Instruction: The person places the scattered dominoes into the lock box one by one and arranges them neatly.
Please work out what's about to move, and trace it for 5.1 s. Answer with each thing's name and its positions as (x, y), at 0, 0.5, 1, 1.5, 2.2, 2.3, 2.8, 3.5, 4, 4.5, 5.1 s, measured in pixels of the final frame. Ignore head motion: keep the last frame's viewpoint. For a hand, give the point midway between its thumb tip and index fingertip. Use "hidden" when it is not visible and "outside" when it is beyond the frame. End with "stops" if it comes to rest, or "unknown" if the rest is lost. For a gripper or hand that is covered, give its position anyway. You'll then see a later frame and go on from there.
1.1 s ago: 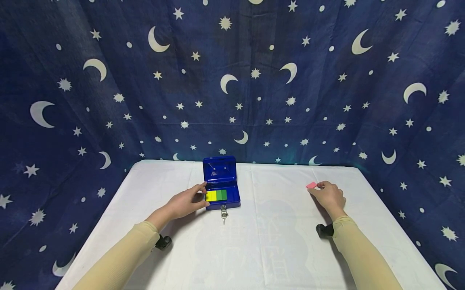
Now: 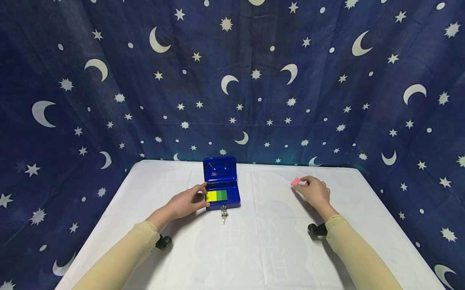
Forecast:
pink domino: (296, 182) (282, 181) (274, 182) (267, 182) (260, 182) (258, 183) (253, 184) (244, 187) (237, 188) (234, 189) (231, 189)
right hand: (301, 184) (287, 183) (278, 183) (271, 184) (264, 185) (262, 185) (256, 186) (247, 189) (241, 190) (236, 191) (233, 191)

